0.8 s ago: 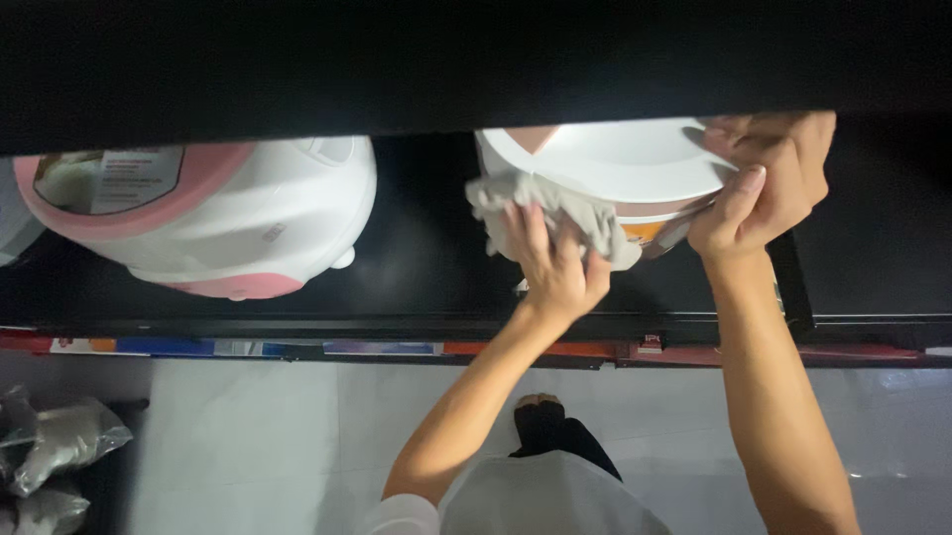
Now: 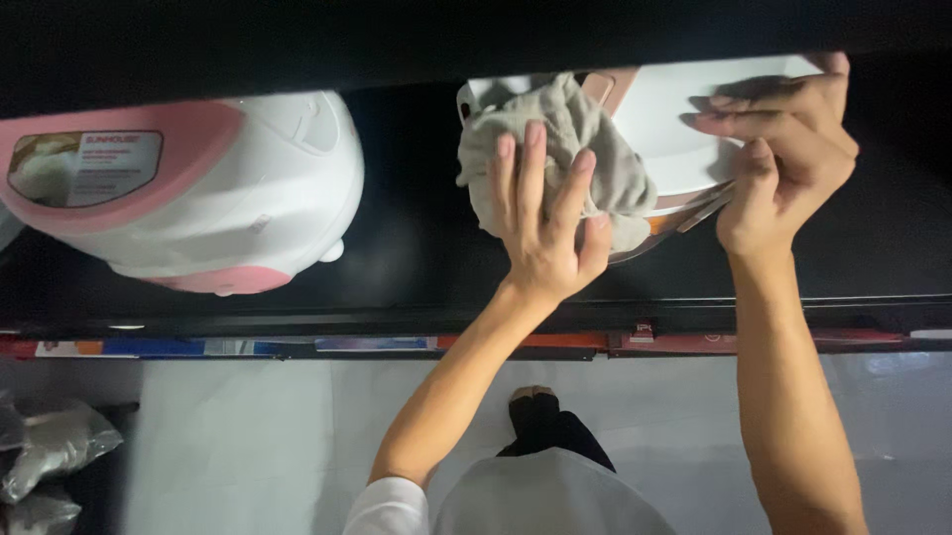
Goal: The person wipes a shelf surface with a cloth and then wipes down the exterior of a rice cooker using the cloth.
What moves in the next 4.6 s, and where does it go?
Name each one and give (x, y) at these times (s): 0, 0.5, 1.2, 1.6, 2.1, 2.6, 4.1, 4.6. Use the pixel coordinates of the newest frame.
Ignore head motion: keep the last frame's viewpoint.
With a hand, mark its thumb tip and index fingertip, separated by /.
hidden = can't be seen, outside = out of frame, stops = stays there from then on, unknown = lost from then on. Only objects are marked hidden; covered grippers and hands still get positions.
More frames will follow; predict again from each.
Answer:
gray cloth: (550, 163) (564, 260) (573, 244) (559, 208) (578, 242) (568, 234) (552, 203) (545, 176)
left hand: (597, 209)/(580, 161) (607, 286)/(589, 252) (626, 268)/(617, 246) (613, 247)/(608, 208) (631, 266)/(624, 241) (621, 259)/(610, 233) (603, 233)/(579, 205) (599, 214)/(568, 165)
right hand: (744, 154)/(701, 126) (749, 144)/(704, 120) (753, 152)/(702, 125) (768, 145)/(709, 120) (768, 146)/(707, 122) (763, 143)/(706, 119) (764, 136)/(709, 116) (758, 135)/(707, 113)

